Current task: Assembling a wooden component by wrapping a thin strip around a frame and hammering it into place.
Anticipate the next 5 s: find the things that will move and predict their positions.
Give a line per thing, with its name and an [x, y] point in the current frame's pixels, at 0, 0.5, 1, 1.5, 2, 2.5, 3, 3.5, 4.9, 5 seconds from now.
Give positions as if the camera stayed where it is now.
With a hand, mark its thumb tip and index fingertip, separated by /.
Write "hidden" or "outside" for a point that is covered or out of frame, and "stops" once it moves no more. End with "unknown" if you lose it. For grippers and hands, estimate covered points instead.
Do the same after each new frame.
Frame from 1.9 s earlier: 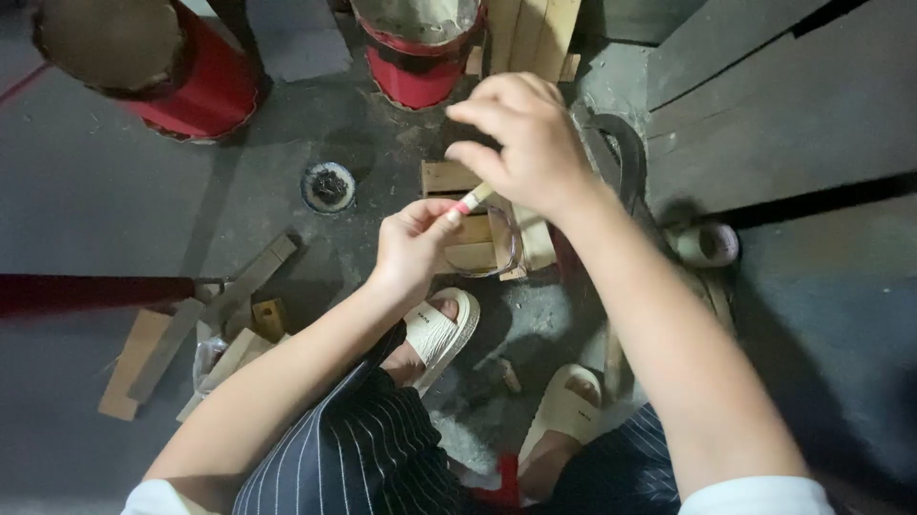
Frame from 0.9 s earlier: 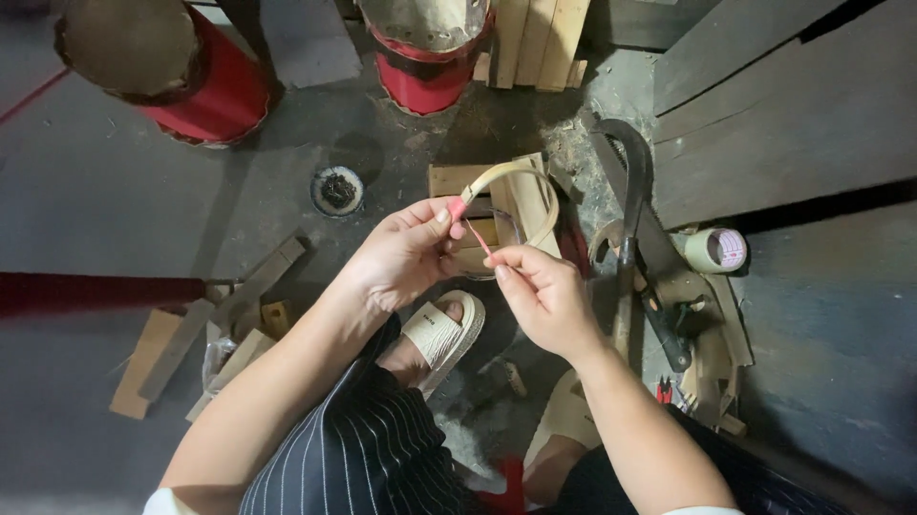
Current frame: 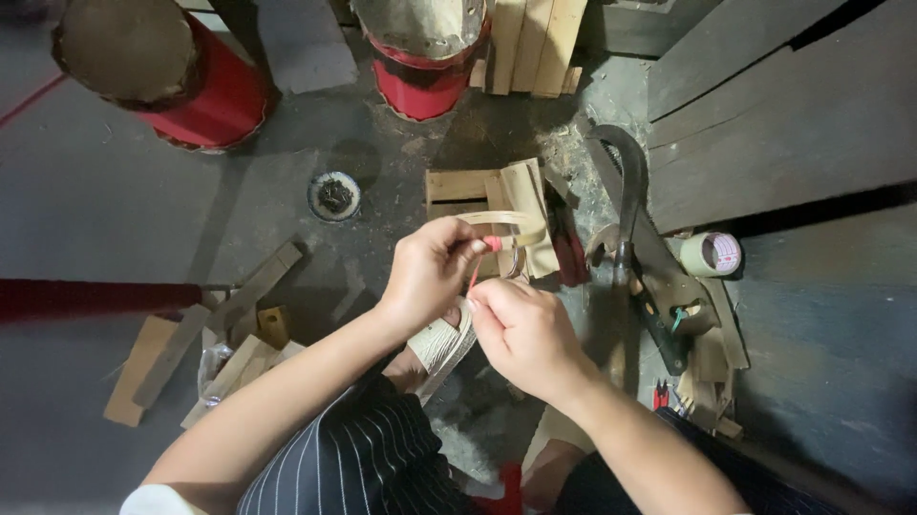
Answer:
bamboo strip hoop: [496, 230] [483, 221] [493, 221] [503, 214] [506, 203] [508, 163] [484, 164] [515, 180] [526, 203] [527, 194]
red binding string: [480, 263] [502, 238] [484, 232] [479, 226] [486, 220] [487, 217] [483, 221] [516, 237] [492, 218] [492, 220]
left hand: [486, 246]/[485, 243] [487, 259]/[500, 246] [482, 233]/[477, 228] [474, 224]/[472, 224] [484, 216]/[481, 216] [487, 190]/[481, 183] [476, 198]/[471, 189] [502, 234]/[511, 233] [490, 221]/[494, 213] [489, 218]/[493, 209]
right hand: [474, 303]/[469, 307] [502, 204]/[497, 209] [490, 182]/[488, 151] [472, 250]/[467, 254] [485, 243]/[482, 256] [497, 261]/[489, 256] [494, 280]/[483, 281] [529, 263]/[507, 265] [500, 241]/[493, 243] [499, 244]/[493, 251]

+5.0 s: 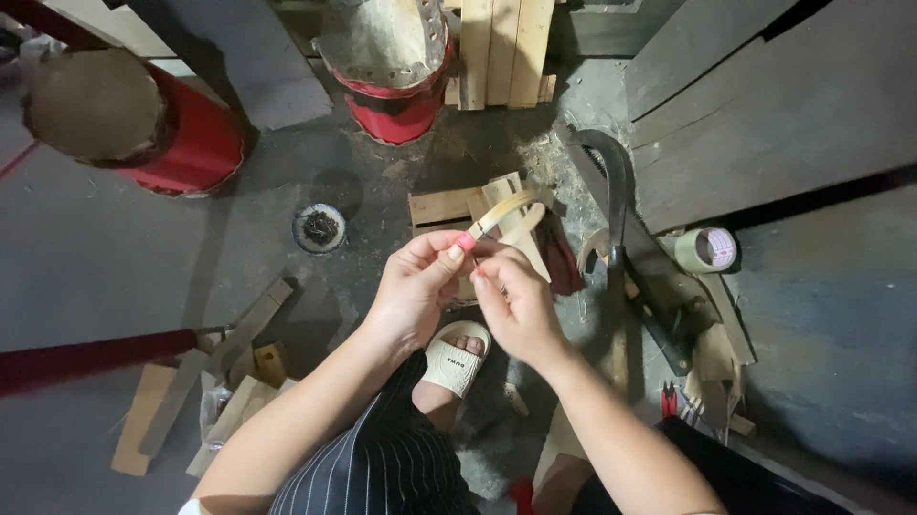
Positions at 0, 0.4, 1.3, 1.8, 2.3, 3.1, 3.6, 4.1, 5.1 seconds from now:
bamboo strip hoop: [502, 219] [482, 208] [478, 239] [502, 232] [511, 243] [493, 236] [481, 228] [484, 234] [472, 239]
red binding string: [468, 249] [469, 263] [500, 263] [473, 255] [480, 260] [481, 258] [480, 259] [483, 264] [474, 278]
left hand: [465, 246]/[469, 236] [459, 237]/[459, 221] [500, 291]/[509, 286] [474, 258]/[475, 235] [483, 260]/[484, 240] [476, 259]/[477, 237] [478, 264]/[478, 247] [486, 271]/[486, 255] [470, 279]/[482, 263]
right hand: [477, 274]/[472, 280] [484, 304]/[486, 310] [472, 181]/[470, 176] [513, 281]/[497, 274] [498, 282]/[491, 276] [499, 275]/[514, 254] [501, 264]/[495, 262] [488, 271]/[488, 269] [477, 272]/[480, 276]

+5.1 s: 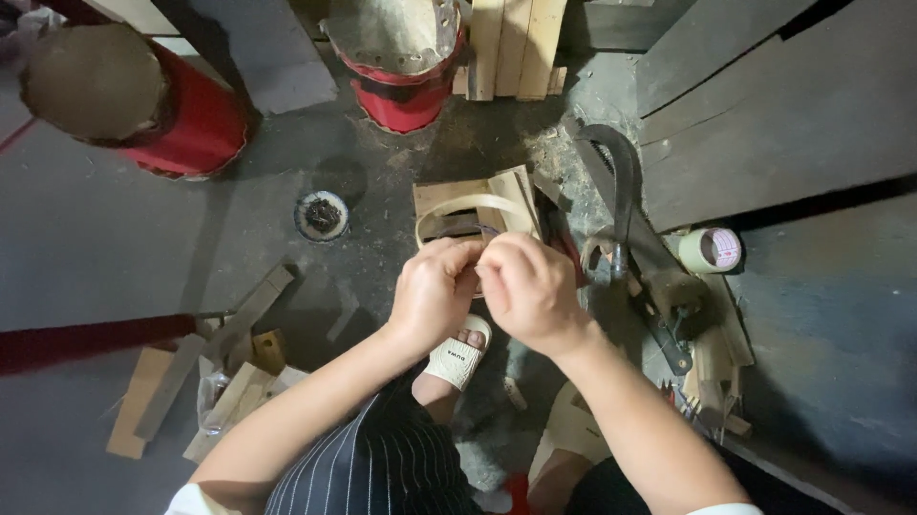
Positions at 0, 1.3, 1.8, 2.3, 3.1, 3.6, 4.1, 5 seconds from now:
bamboo strip hoop: [477, 229] [440, 282] [423, 227] [432, 248] [464, 240] [490, 250] [512, 262] [517, 265]
red binding string: [479, 269] [490, 295] [483, 282] [476, 269] [484, 292] [492, 284] [491, 280] [494, 276]
left hand: [475, 269]/[487, 253] [500, 262]/[504, 298] [452, 260]/[462, 268] [470, 256]/[488, 285] [477, 276]/[477, 302] [476, 289]/[497, 275] [486, 289]/[495, 249] [490, 284]/[501, 258]
right hand: [483, 262]/[485, 266] [499, 300]/[498, 310] [527, 342]/[540, 371] [472, 291]/[473, 273] [510, 304]/[502, 307] [515, 276]/[515, 263] [499, 316]/[494, 325] [506, 293]/[504, 291]

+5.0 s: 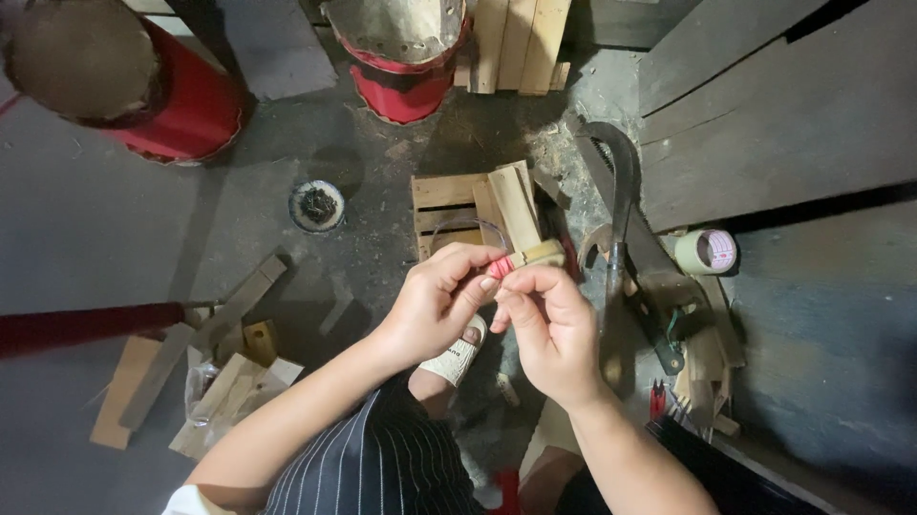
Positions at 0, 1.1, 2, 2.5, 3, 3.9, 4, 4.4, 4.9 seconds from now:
bamboo strip hoop: [521, 260] [517, 254] [502, 241] [506, 244] [494, 243] [490, 242] [489, 239] [489, 246] [482, 253]
red binding string: [499, 270] [492, 273] [497, 284] [498, 285] [503, 288] [502, 284] [502, 282] [505, 289] [501, 295]
left hand: [494, 278]/[505, 252] [490, 278]/[496, 258] [497, 285]/[503, 266] [497, 295]/[502, 268] [496, 297]/[507, 273] [496, 293]/[504, 270] [496, 294]/[504, 271] [498, 298]/[507, 279] [495, 303]/[504, 287]
right hand: [511, 288]/[508, 285] [539, 287]/[534, 286] [521, 284]/[511, 282] [524, 286]/[514, 287] [519, 291]/[515, 293] [512, 305]/[526, 282] [523, 298]/[535, 276] [525, 286]/[520, 285] [510, 295]/[508, 294]

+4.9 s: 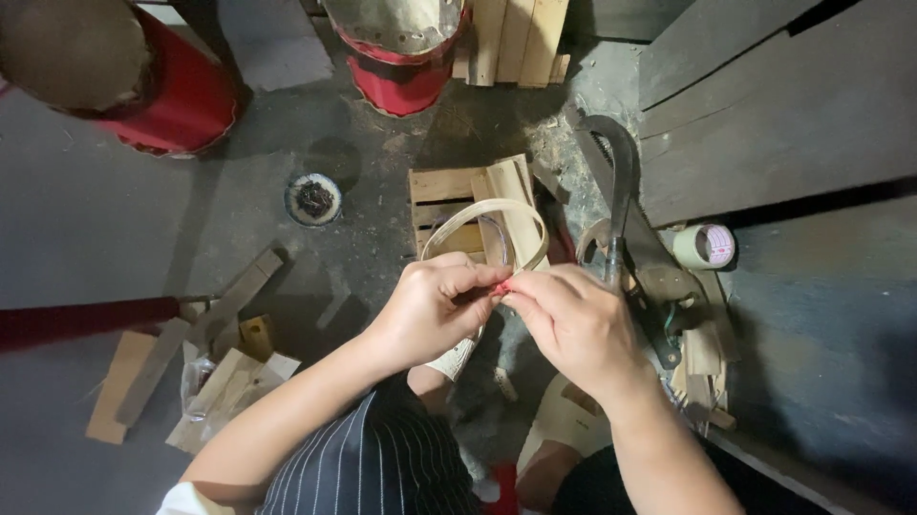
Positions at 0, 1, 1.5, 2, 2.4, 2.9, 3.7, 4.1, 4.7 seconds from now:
bamboo strip hoop: [483, 246] [479, 246] [488, 271] [445, 243] [420, 275] [424, 257] [430, 244] [429, 244] [429, 252]
left hand: [495, 297]/[505, 281] [499, 300]/[504, 281] [496, 269]/[508, 264] [491, 282]/[503, 275] [489, 279]/[501, 281] [497, 293]/[507, 276] [493, 291]/[506, 286] [485, 291]/[499, 276] [491, 307]/[500, 299]
right hand: [511, 289]/[509, 288] [500, 289]/[496, 280] [498, 293]/[492, 285] [510, 311]/[491, 311] [537, 273]/[516, 278] [527, 269]/[531, 258] [514, 303]/[506, 294] [513, 311]/[510, 301] [506, 316]/[514, 308]

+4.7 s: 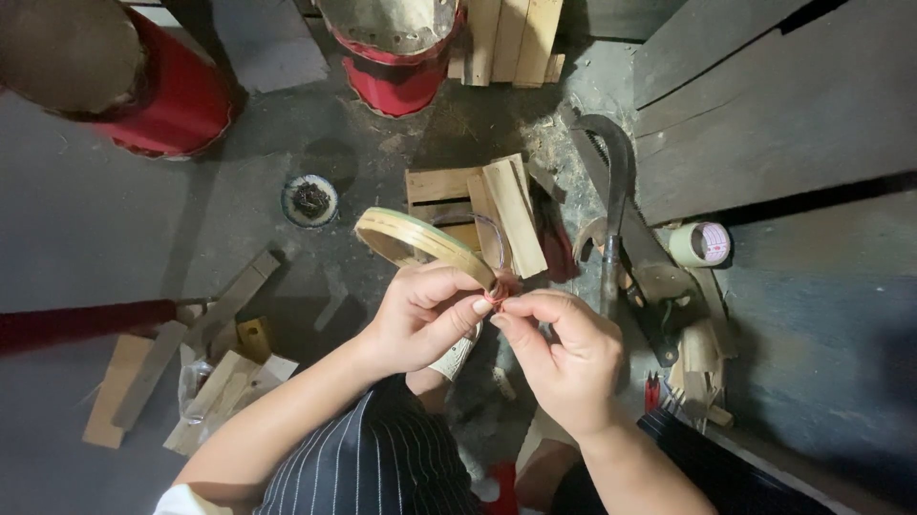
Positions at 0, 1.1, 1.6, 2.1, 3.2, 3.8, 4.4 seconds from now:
bamboo strip hoop: [426, 252] [456, 233] [459, 229] [468, 235] [464, 236] [464, 241] [485, 235]
red binding string: [496, 299] [497, 299] [495, 298] [503, 299] [467, 309] [493, 284] [506, 275]
left hand: [488, 306]/[497, 298] [488, 308]/[505, 297] [482, 305]/[502, 281] [491, 307]/[508, 287] [459, 272]/[476, 282] [495, 291]/[508, 275] [502, 282]/[515, 259]
right hand: [503, 315]/[510, 307] [500, 314]/[507, 310] [503, 313]/[505, 311] [504, 316]/[507, 318] [465, 332]/[464, 334] [524, 277]/[518, 289] [545, 261]/[552, 257]

